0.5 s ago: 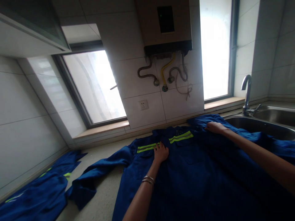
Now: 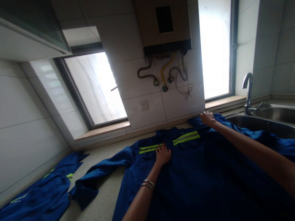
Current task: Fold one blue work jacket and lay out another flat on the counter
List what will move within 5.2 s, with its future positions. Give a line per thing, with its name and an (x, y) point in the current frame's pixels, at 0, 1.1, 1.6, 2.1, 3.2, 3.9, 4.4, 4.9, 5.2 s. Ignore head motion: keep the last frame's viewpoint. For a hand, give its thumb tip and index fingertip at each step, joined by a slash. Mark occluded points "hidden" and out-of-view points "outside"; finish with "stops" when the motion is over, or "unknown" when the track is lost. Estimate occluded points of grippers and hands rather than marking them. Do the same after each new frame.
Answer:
left hand: (170, 150)/(165, 144) (136, 147)/(137, 144) unknown
right hand: (199, 119)/(201, 119) (167, 136)/(166, 132) (167, 139)/(169, 135) (167, 138)/(168, 138) (174, 130)/(173, 129) (169, 130)/(175, 126) (171, 132)/(171, 126) (168, 136)/(165, 132) (161, 131)/(162, 130)

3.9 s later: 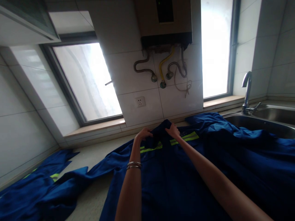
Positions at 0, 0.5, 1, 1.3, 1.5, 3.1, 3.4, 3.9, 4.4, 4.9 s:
left hand: (152, 135)/(151, 135) (153, 128)/(150, 124) (160, 140)/(157, 136) (160, 140)/(156, 135) (160, 139)/(154, 134) unknown
right hand: (166, 128)/(172, 124) (168, 130)/(168, 124) (165, 134)/(162, 130) (157, 129)/(159, 128) (159, 124)/(159, 126) (154, 138)/(155, 134) (154, 138)/(155, 134) (154, 137)/(156, 134) (151, 139)/(151, 135) (152, 136)/(153, 133)

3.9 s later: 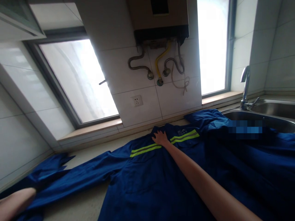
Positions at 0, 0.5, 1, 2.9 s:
right hand: (152, 137)/(154, 134) (149, 140)/(149, 135) (150, 137)/(151, 133) (146, 138)/(148, 135)

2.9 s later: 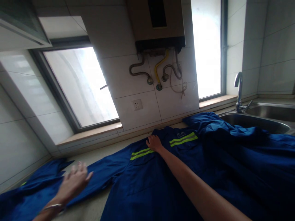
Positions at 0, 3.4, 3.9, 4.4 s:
blue work jacket with neon stripes: (166, 174) hidden hidden (172, 177)
left hand: (97, 171)/(95, 163) (173, 149)/(170, 144) stops

